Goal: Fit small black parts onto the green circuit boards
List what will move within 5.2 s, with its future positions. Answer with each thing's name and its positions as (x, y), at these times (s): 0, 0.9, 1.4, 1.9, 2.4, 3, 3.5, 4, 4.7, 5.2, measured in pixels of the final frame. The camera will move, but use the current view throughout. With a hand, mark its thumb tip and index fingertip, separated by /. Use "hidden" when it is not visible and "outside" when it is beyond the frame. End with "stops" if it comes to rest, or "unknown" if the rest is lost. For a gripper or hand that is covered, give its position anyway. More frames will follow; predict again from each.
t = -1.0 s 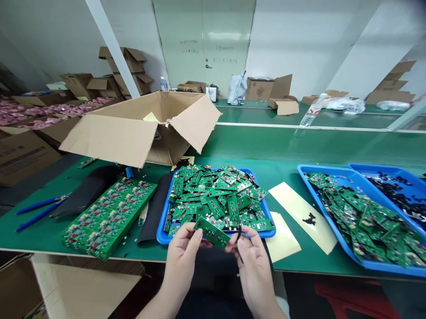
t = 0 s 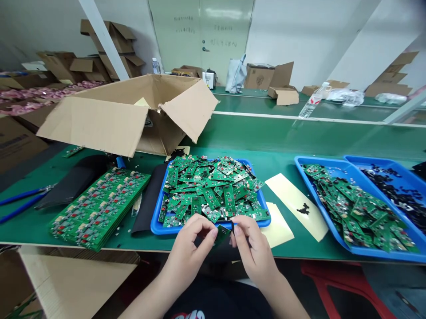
green circuit board: (220, 239) (222, 252) (218, 279) (212, 267) (209, 258) (211, 252) (214, 261) (216, 265) (216, 263) (217, 269)
thin black strip: (232, 226) (230, 235) hidden hidden hidden (224, 232) (222, 236) (223, 239) (224, 237) (218, 237)
left hand: (214, 229)/(215, 240) (221, 239)/(220, 251) (227, 261)/(223, 270) (218, 247)/(209, 260) (210, 237)/(205, 248) (212, 232)/(210, 242) (215, 237)/(218, 235) (219, 243)/(222, 239) (218, 244)/(221, 244) (221, 247)/(216, 251)
right hand: (238, 230)/(230, 223) (233, 238)/(219, 236) (237, 245)/(224, 251) (240, 230)/(230, 226) (236, 230)/(233, 238) (228, 243)/(225, 247) (229, 247)/(226, 254) (232, 246)/(230, 255) (236, 236)/(230, 243) (230, 236)/(218, 230)

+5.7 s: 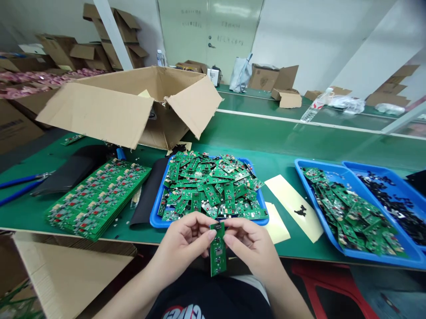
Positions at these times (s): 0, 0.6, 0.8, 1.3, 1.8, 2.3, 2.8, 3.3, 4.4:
green circuit board: (218, 249) (218, 248) (218, 248) (220, 220) (217, 226) (224, 236) (220, 229) (220, 231) (219, 238)
thin black strip: (221, 219) (222, 219) (222, 222) (226, 217) (233, 229) (239, 226) (230, 248) (223, 235) (223, 234)
left hand: (220, 234)/(216, 229) (217, 234)/(219, 227) (216, 234)/(218, 230) (212, 231)/(220, 230) (215, 233)/(222, 226) (221, 245)/(226, 241) (222, 236)/(222, 224) (214, 232)/(220, 230) (220, 250)/(222, 233)
right hand: (225, 238)/(219, 227) (226, 235)/(221, 227) (226, 237)/(220, 229) (228, 237)/(230, 217) (227, 234)/(222, 236) (229, 238)/(227, 242) (232, 247)/(219, 238) (231, 241)/(220, 233) (223, 242)/(223, 245)

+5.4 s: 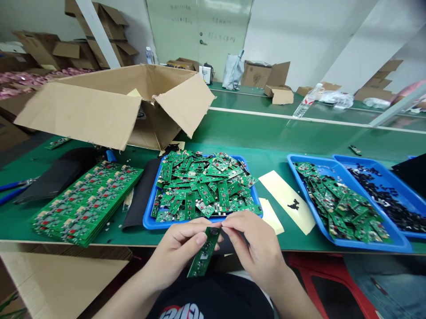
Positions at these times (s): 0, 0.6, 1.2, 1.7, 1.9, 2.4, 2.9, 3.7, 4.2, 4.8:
green circuit board: (204, 252) (206, 259) (217, 237) (218, 237) (217, 237) (217, 245) (216, 243) (216, 241) (215, 237) (211, 252)
thin black strip: (217, 229) (220, 239) (228, 246) (222, 247) (221, 243) (219, 233) (218, 225) stops
left hand: (210, 234)/(225, 240) (216, 241)/(223, 257) (210, 241)/(224, 228) (215, 242)/(224, 226) (219, 246)/(224, 227) (216, 242)/(220, 222) (214, 233)/(217, 217) (213, 234)/(216, 215) (211, 233)/(212, 215) (210, 231)/(220, 225)
right hand: (231, 229)/(221, 231) (232, 235)/(219, 238) (236, 232)/(229, 249) (222, 243)/(224, 255) (220, 247)/(224, 256) (222, 234)/(221, 244) (221, 234)/(222, 217) (225, 228)/(219, 232) (222, 228)/(220, 235) (222, 227)/(214, 218)

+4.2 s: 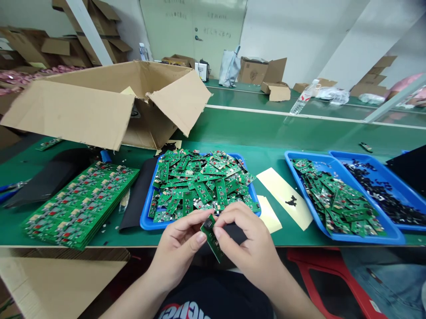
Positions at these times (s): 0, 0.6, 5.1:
green circuit board: (212, 237) (209, 252) hidden
left hand: (208, 233)/(209, 215) (207, 232)/(217, 224) (210, 260)/(221, 245)
right hand: (219, 228)/(217, 235) (219, 227)/(211, 218) unknown

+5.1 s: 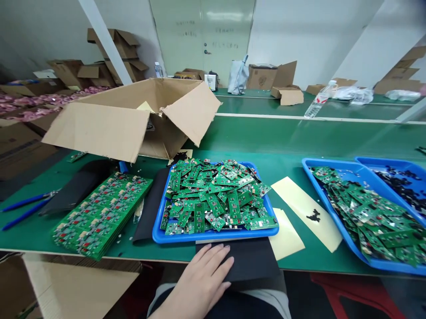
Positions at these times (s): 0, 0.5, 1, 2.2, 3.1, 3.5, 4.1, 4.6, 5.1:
green circuit board: (200, 218) (200, 218) (199, 218) (227, 282) (225, 275) (227, 272) (229, 286) (234, 249) (228, 251)
thin black strip: hidden hidden (298, 261) (237, 256) (235, 247) (240, 250) (238, 244) (236, 239) (239, 245)
left hand: (225, 279)/(236, 263) (196, 232)/(200, 222) (197, 213)/(198, 213) (236, 257)/(239, 252) (233, 252)/(236, 247) (235, 251)/(237, 252) (239, 260)/(242, 267) (230, 257)/(236, 254) (229, 259)/(235, 246)

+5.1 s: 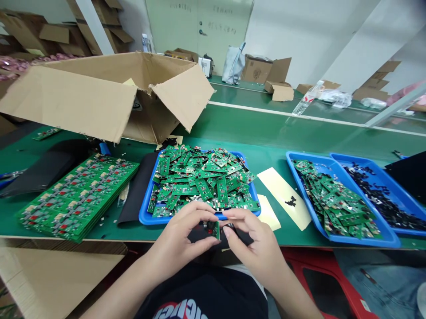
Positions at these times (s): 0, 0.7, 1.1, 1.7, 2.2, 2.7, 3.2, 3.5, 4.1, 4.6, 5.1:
green circuit board: (214, 230) (193, 212) (210, 231) (204, 218) (204, 222) (211, 228) (211, 237) (210, 246) (207, 239) (207, 241) (207, 232)
thin black strip: (224, 223) (198, 219) (213, 236) (216, 231) (216, 237) (214, 238) (217, 235) (216, 227) stops
left hand: (214, 236)/(220, 225) (196, 218)/(193, 205) (207, 233)/(210, 227) (203, 224)/(203, 221) (202, 231)/(204, 224) (206, 237)/(212, 229) (213, 248)/(220, 231) (207, 245)/(222, 236) (201, 233)/(217, 224) (202, 236)/(220, 234) (200, 230)/(209, 210)
right hand: (228, 231)/(221, 218) (237, 262)/(223, 251) (221, 239)/(210, 230) (220, 244)/(212, 233) (219, 243)/(222, 245) (221, 233)/(218, 235) (223, 225)/(219, 229) (230, 227)/(225, 233) (229, 237)/(222, 247) (230, 227)/(224, 234) (227, 234)/(221, 243)

